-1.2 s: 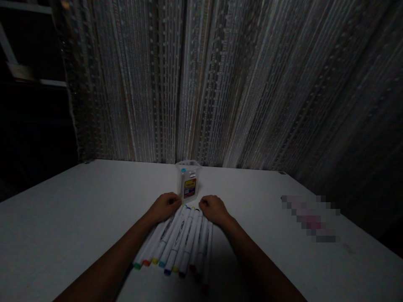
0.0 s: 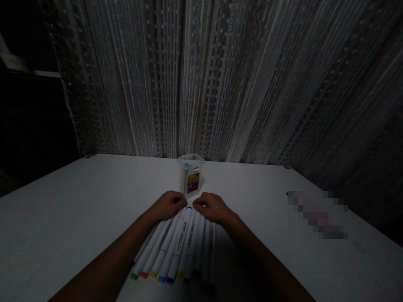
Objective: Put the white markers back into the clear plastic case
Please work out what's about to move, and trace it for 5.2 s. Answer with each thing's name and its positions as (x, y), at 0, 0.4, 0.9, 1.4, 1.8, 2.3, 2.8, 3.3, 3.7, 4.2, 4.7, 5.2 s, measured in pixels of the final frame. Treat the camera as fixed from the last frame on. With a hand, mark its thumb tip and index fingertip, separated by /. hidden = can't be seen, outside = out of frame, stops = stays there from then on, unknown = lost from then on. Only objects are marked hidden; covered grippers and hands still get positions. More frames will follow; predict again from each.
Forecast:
white marker with purple ends: (150, 241) (150, 241) (150, 241) (150, 241) (134, 266) stops
white marker with green ends: (149, 247) (149, 247) (149, 247) (149, 247) (144, 260) stops
right hand: (195, 205)/(193, 207) (196, 203)/(194, 204) (196, 205)/(192, 205) (199, 202)/(195, 204) (197, 207)/(192, 209) (195, 206)/(191, 208) (187, 215)/(186, 208) (190, 211)/(189, 209) (192, 208)/(190, 211) (191, 209)/(189, 212) (197, 202)/(195, 206) (206, 202)/(213, 204)

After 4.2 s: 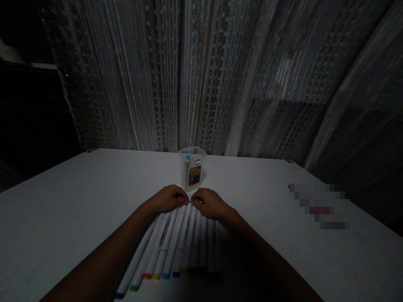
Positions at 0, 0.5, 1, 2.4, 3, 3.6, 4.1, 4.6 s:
white marker with pink ends: (219, 242) (219, 242) (218, 239) (211, 197) (199, 179) (192, 185) stops
left hand: (188, 201)/(188, 203) (188, 198)/(186, 204) (190, 197)/(186, 203) (190, 187)/(190, 195) (186, 181)/(186, 178) (188, 186)/(188, 183) stops
right hand: (194, 201)/(192, 204) (199, 195)/(197, 198) (209, 194)/(215, 196) (223, 173)/(224, 177) (217, 172)/(218, 179) (206, 183)/(205, 186) (199, 191)/(199, 198) (200, 194)/(194, 192)

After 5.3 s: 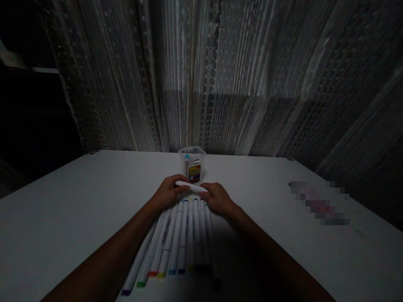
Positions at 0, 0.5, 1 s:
left hand: (191, 186)/(189, 184) (189, 181)/(186, 180) (184, 176)/(183, 176)

